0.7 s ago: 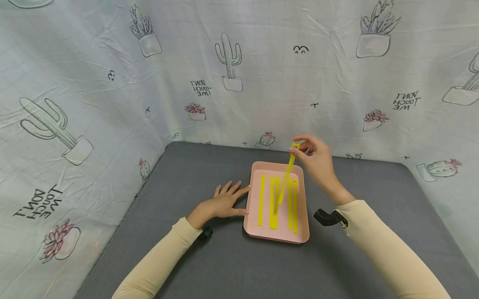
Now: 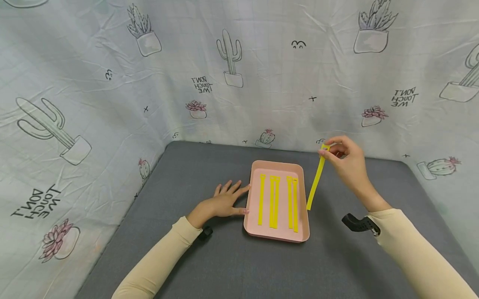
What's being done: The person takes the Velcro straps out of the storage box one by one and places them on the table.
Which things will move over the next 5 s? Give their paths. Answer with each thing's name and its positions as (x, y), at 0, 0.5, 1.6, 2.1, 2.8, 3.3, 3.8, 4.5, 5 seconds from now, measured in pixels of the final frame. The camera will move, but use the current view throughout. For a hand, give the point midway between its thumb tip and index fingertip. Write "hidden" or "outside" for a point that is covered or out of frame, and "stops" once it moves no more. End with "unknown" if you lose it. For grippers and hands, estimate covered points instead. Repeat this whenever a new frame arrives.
yellow Velcro strap: (317, 179) (324, 191) (309, 202) (322, 215) (321, 213) (321, 212) (314, 212) stops
right hand: (322, 149) (323, 164) (309, 177) (312, 187) (310, 187) (311, 186) (315, 180) (307, 167) (280, 170)

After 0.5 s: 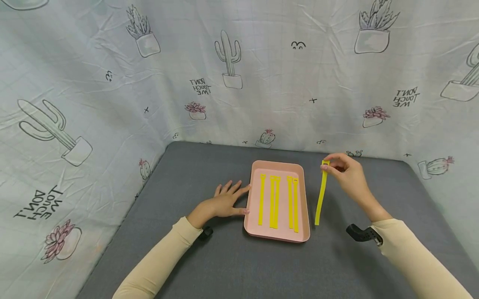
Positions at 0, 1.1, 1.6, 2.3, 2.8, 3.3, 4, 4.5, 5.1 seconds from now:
yellow Velcro strap: (322, 194) (308, 204) (321, 217) (320, 215) (320, 214) (313, 214) stops
right hand: (323, 165) (309, 178) (312, 188) (311, 188) (311, 187) (315, 181) (307, 168) (280, 171) (259, 173)

